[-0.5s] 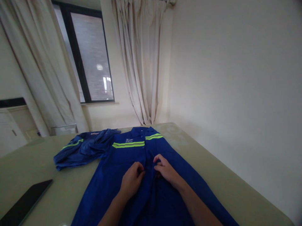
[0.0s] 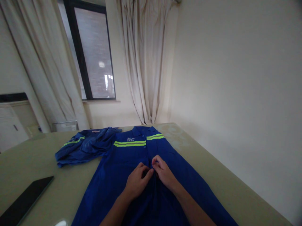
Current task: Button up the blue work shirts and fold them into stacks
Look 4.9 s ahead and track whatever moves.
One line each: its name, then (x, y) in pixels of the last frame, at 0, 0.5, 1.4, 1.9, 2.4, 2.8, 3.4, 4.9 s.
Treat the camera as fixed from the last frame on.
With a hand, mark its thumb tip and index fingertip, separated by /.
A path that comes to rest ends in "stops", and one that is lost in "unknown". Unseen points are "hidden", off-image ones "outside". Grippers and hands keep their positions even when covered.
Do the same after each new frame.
left hand: (152, 171)/(151, 176) (151, 174)/(150, 177) (146, 175)/(149, 172) (146, 173)/(148, 174) (145, 172)/(147, 174) (145, 171)/(148, 172) (145, 171)/(148, 175) (142, 167)/(145, 161)
right hand: (153, 164)/(153, 165) (156, 163)/(154, 163) (154, 171)/(153, 173) (154, 171)/(154, 172) (151, 169)/(150, 169) (152, 171)/(148, 171) (149, 174)/(149, 173) (154, 171)/(149, 167)

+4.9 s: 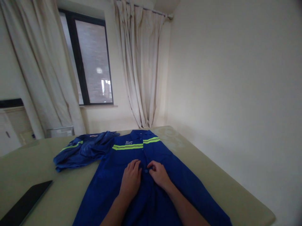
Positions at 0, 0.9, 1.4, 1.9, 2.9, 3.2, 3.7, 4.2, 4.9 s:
blue work shirt with neon stripes: (147, 174) (148, 176) (146, 179) (146, 176) (145, 178) (145, 177) (146, 180) (148, 188) (149, 183)
left hand: (140, 168)/(142, 163) (144, 166)/(145, 166) (141, 166)/(144, 165) (140, 164)/(143, 165) (142, 163)/(143, 162) (142, 166)/(145, 162) (139, 164)/(140, 159) (141, 186)/(145, 173) (141, 163)/(144, 165)
right hand: (152, 171)/(147, 168) (149, 162)/(147, 163) (146, 166)/(143, 166) (146, 163)/(143, 165) (144, 166)/(144, 165) (145, 163)/(145, 165) (150, 167)/(146, 159) (142, 163)/(141, 160) (148, 162)/(148, 159)

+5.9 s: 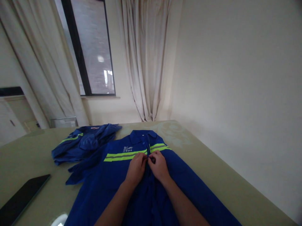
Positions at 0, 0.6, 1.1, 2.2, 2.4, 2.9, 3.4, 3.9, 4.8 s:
blue work shirt with neon stripes: (151, 183) (150, 183) (149, 185) (151, 211) (150, 219) (153, 200) (151, 194) (150, 197) (149, 196)
left hand: (145, 159)/(147, 159) (146, 157)/(147, 158) (145, 156)/(146, 158) (144, 167)/(146, 157) (144, 182)/(149, 167) (144, 156)/(146, 156) (142, 153)/(145, 153) (143, 155)/(145, 154) (145, 153)/(144, 151)
right hand: (150, 158)/(147, 159) (148, 159)/(147, 159) (148, 158)/(148, 158) (147, 156)/(147, 154) (146, 155)/(146, 154) (153, 151)/(150, 152) (147, 155)/(144, 152) (148, 153)/(147, 153) (148, 155)/(145, 155)

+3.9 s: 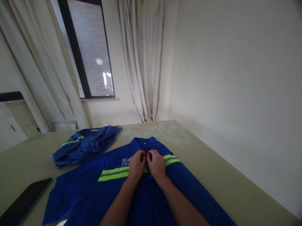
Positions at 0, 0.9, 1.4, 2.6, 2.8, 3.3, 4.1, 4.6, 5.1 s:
blue work shirt with neon stripes: (151, 197) (150, 196) (150, 196) (149, 200) (150, 200) (151, 198) (158, 193) stops
left hand: (144, 156)/(146, 155) (145, 154)/(145, 152) (145, 157)/(148, 154) (143, 156)/(143, 157) (141, 158)/(143, 158) (149, 158)/(147, 151) (143, 168)/(147, 159) (168, 197)/(162, 173) (152, 168)/(156, 163)
right hand: (149, 154)/(147, 153) (149, 156)/(146, 155) (150, 153)/(149, 155) (161, 162)/(161, 156) (162, 161)/(160, 158) (181, 142)/(183, 137) (148, 151)/(151, 146) (154, 143)/(152, 143) (160, 164)/(156, 155)

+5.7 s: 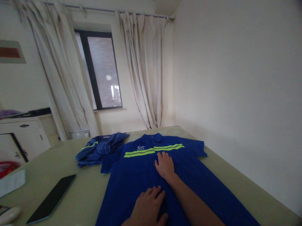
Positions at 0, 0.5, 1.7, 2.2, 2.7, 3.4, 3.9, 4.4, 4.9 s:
blue work shirt with neon stripes: (158, 176) (158, 176) hidden (159, 166) (158, 166) (158, 172) (160, 171) (159, 171) (158, 172)
left hand: (165, 211)/(166, 191) (111, 164)/(103, 169) unknown

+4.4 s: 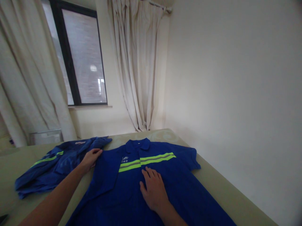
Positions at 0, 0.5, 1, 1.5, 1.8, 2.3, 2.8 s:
left hand: (100, 151)/(101, 151) (116, 182)/(114, 168) (139, 190)/(135, 173) (139, 190)/(136, 174) (139, 190)/(136, 175) (139, 190)/(136, 175) (131, 187)/(130, 175)
right hand: (142, 181)/(141, 170) (142, 180)/(141, 169) (192, 154)/(203, 155) (186, 151)/(187, 150) (177, 148)/(176, 142) (166, 164)/(167, 157) (160, 163)/(160, 156)

